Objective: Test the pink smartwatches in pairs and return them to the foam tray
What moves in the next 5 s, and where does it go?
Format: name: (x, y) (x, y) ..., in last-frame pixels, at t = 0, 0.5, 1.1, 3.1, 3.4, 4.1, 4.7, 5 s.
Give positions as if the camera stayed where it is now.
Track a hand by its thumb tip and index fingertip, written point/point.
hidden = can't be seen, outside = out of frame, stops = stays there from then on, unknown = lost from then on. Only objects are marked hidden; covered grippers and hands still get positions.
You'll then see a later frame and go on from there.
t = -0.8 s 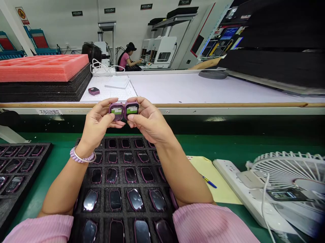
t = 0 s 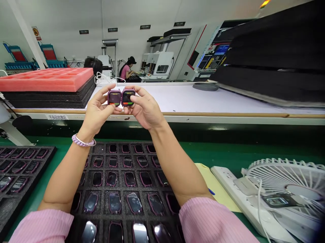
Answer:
pink smartwatch: (115, 97) (112, 82) (111, 116) hidden (87, 141) (87, 145) (87, 148) (87, 148)
pink smartwatch: (128, 97) (130, 83) (123, 116) (116, 126) (104, 143) (100, 149) hidden hidden
pink smartwatch: (113, 148) (113, 148) (113, 148) (113, 148) hidden hidden (113, 147) (107, 143)
left hand: (120, 107)/(115, 86) (125, 92)/(113, 69) (119, 121)/(111, 107) unknown
right hand: (128, 97)/(124, 90) (128, 95)/(123, 73) (123, 122)/(120, 109) (115, 123)/(114, 122) (99, 142)/(101, 139) (100, 145)/(100, 136) (121, 150)/(124, 147) (121, 147)/(119, 144)

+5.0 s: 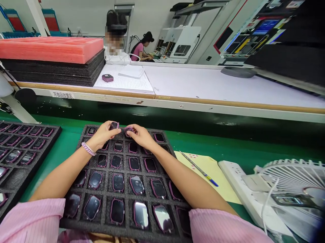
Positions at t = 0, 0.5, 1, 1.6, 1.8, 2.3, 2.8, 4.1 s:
right hand: (127, 132)/(125, 129) (125, 131)/(123, 122) stops

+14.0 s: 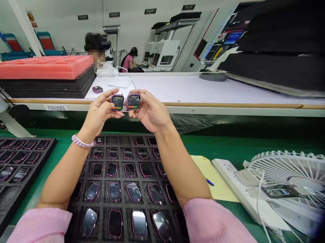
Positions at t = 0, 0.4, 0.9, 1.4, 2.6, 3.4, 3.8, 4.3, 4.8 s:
pink smartwatch: (117, 101) (113, 104) (113, 106) (117, 106) hidden (97, 97) (115, 137) (113, 139) (113, 140)
pink smartwatch: (134, 101) (133, 104) (133, 104) (134, 104) hidden (163, 91) (126, 137) (125, 140) (122, 140)
left hand: (115, 107)/(118, 91) (119, 112)/(113, 92) (124, 110)/(114, 94) (125, 111)/(115, 95) unknown
right hand: (137, 94)/(130, 95) (134, 103)/(129, 96) (129, 112)/(128, 94) (132, 107)/(129, 95) unknown

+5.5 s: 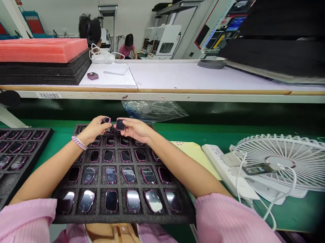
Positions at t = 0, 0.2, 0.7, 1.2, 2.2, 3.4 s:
pink smartwatch: (106, 122) (105, 126) (105, 131) stops
pink smartwatch: (121, 124) (113, 128) (114, 129) (115, 130) stops
left hand: (113, 125)/(111, 121) (110, 129)/(110, 125) (109, 136)/(109, 126) stops
right hand: (119, 123)/(116, 121) (113, 130)/(110, 124) (118, 133)/(112, 125) (120, 134)/(113, 126) stops

